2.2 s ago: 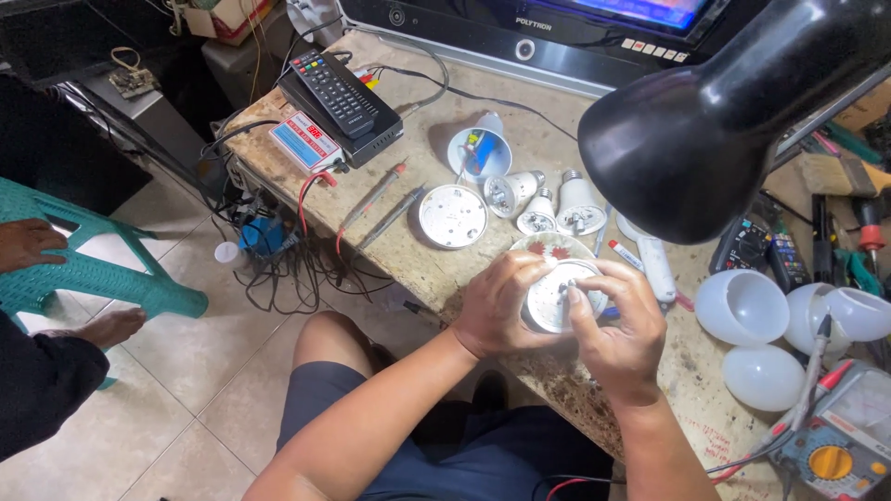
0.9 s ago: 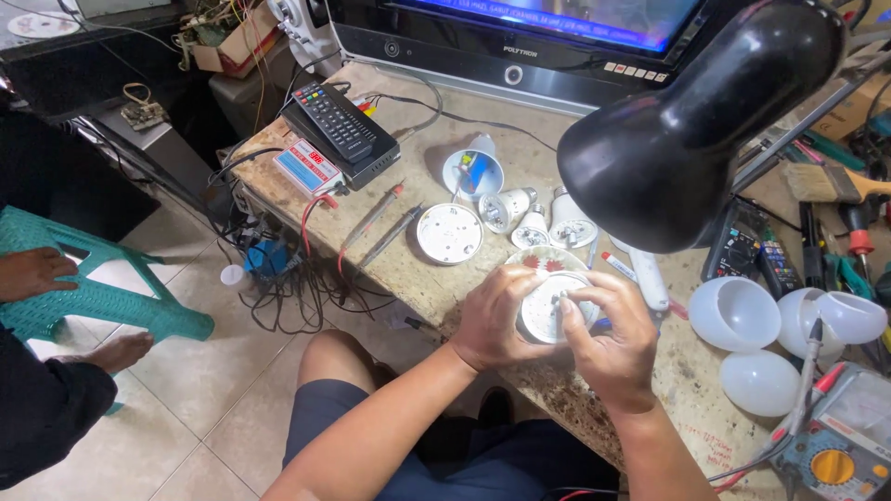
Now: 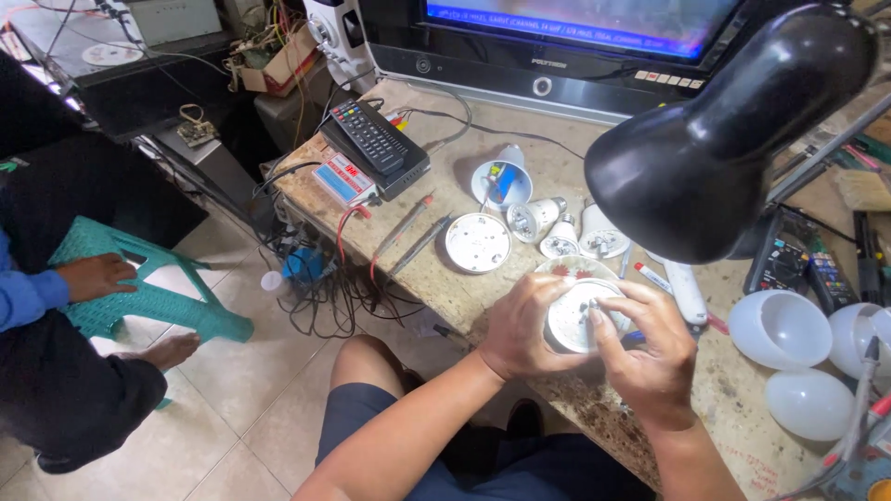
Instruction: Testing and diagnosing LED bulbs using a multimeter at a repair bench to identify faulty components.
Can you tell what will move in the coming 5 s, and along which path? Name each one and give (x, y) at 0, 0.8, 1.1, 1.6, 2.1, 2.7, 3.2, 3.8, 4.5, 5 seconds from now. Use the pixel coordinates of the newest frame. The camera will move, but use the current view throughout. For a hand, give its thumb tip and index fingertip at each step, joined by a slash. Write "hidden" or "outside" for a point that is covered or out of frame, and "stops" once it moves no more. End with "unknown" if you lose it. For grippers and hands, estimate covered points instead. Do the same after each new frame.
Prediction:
left hand: (596, 349)/(566, 285) (596, 342)/(565, 285) (594, 333)/(570, 291) (599, 347)/(584, 301) (600, 343)/(586, 301) (611, 372)/(581, 305) (607, 389)/(570, 299) (560, 317)/(552, 284) (602, 363)/(584, 318) (603, 360)/(577, 318)
right hand: (596, 313)/(603, 300) (590, 310)/(601, 304) (588, 312)/(598, 308) (587, 327)/(600, 316) (590, 336)/(609, 290) (755, 274)/(716, 279) (719, 278)/(684, 285) (682, 274)/(659, 284) (666, 277)/(649, 289) (662, 277)/(647, 287)

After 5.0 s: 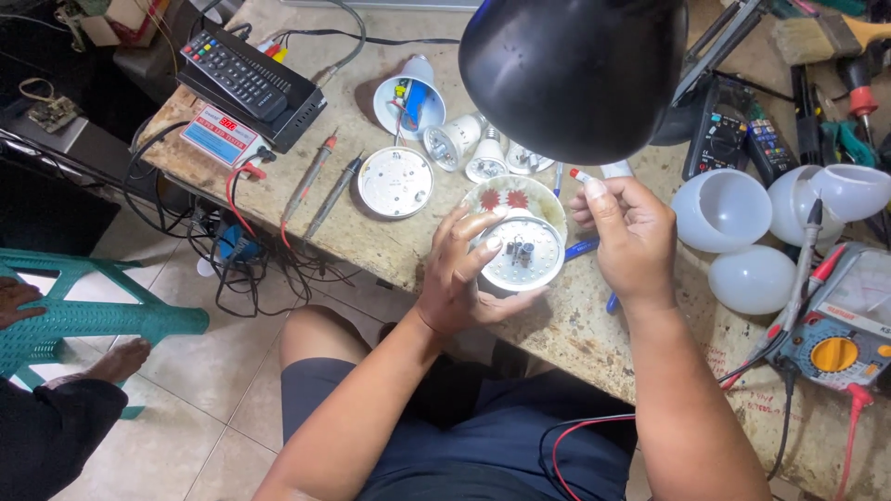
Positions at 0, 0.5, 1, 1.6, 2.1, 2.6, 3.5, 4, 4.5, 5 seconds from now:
white LED bulb with exposed round board and dark central components: (521, 252) (517, 247) (517, 258) (519, 257) (514, 257) (518, 255) (510, 261) (516, 254) (518, 223) (517, 229)
left hand: (543, 285)/(500, 250) (537, 274)/(500, 246) (538, 287)/(511, 250) (535, 283)/(524, 255) (541, 282)/(521, 246) (547, 286)/(521, 244) (534, 315)/(466, 220) (526, 294)/(491, 221) (533, 276)/(479, 198) (535, 281)/(484, 205)
right hand: (593, 183)/(580, 197) (592, 187)/(579, 197) (586, 189)/(574, 199) (579, 188)/(570, 197) (575, 192)/(568, 199) (580, 189)/(573, 194) (608, 180)/(587, 181) (550, 233)/(541, 218) (557, 227)/(542, 204) (552, 231)/(542, 202)

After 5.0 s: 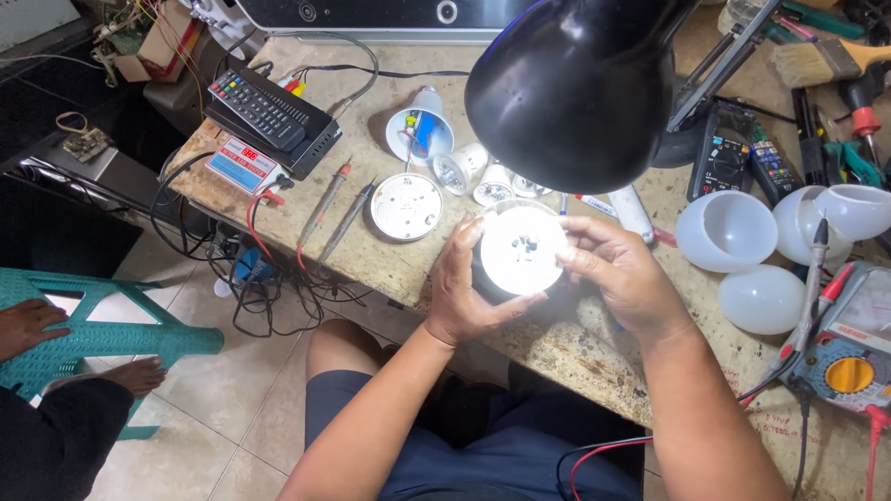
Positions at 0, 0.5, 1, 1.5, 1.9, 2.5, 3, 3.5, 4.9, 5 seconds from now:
right hand: (558, 251)/(548, 223) (559, 250)/(546, 225) (559, 250)/(546, 223) (558, 248)/(546, 223) (559, 250)/(546, 223) (632, 209)/(701, 148) (600, 218)/(594, 190) (561, 238)/(555, 222) (613, 219)/(702, 160) (605, 221)/(686, 160)

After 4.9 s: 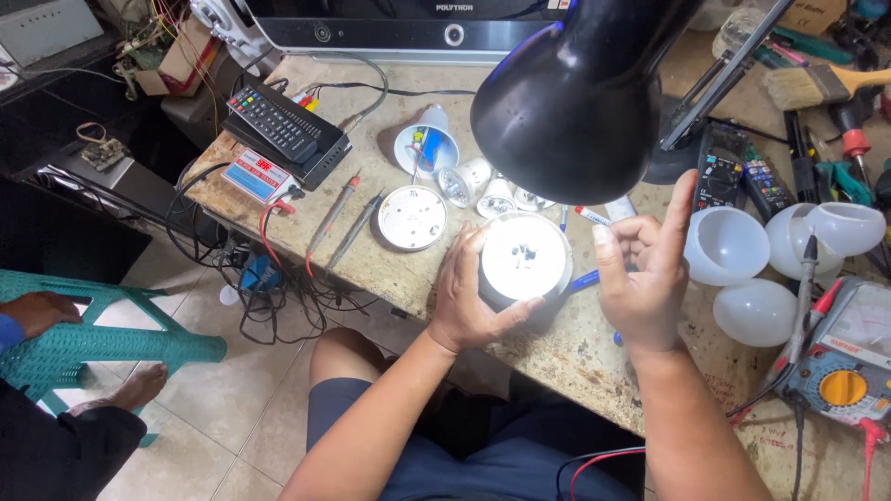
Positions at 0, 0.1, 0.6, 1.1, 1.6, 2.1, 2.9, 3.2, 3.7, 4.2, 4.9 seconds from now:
white LED bulb with exposed round board and dark central components: (523, 256) (527, 260) (531, 260) stops
left hand: (536, 306)/(493, 236) (539, 307)/(497, 237) (541, 308)/(503, 238) (543, 307)/(503, 240) (544, 310)/(505, 241) (546, 311)/(510, 243) (547, 312)/(513, 240) (548, 310)/(514, 240) (546, 314)/(510, 243) (544, 311)/(509, 241) (540, 312)/(505, 236)
right hand: (611, 229)/(693, 174) (603, 231)/(678, 174) (576, 250)/(600, 204) (576, 240)/(575, 215) (571, 238)/(560, 234) (572, 243)/(565, 242) (574, 245)/(566, 246) (571, 244)/(565, 247) (569, 247)/(563, 248) (568, 244)/(564, 243) (571, 237)/(565, 241)

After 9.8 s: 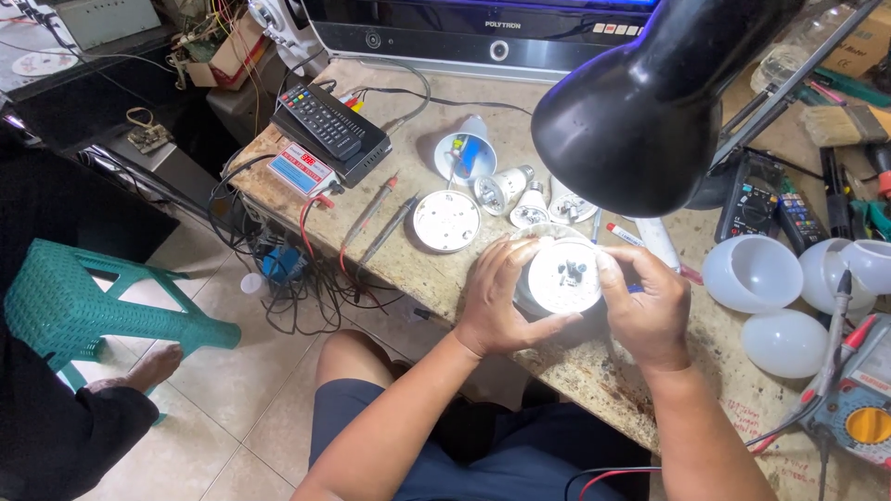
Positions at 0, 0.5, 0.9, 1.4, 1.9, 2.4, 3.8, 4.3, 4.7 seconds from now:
right hand: (604, 255)/(599, 252) (603, 256)/(599, 253) (602, 254)/(596, 252) (605, 256)/(598, 254) (604, 255)/(598, 253) (604, 257)/(597, 253) (612, 249)/(614, 241) stops

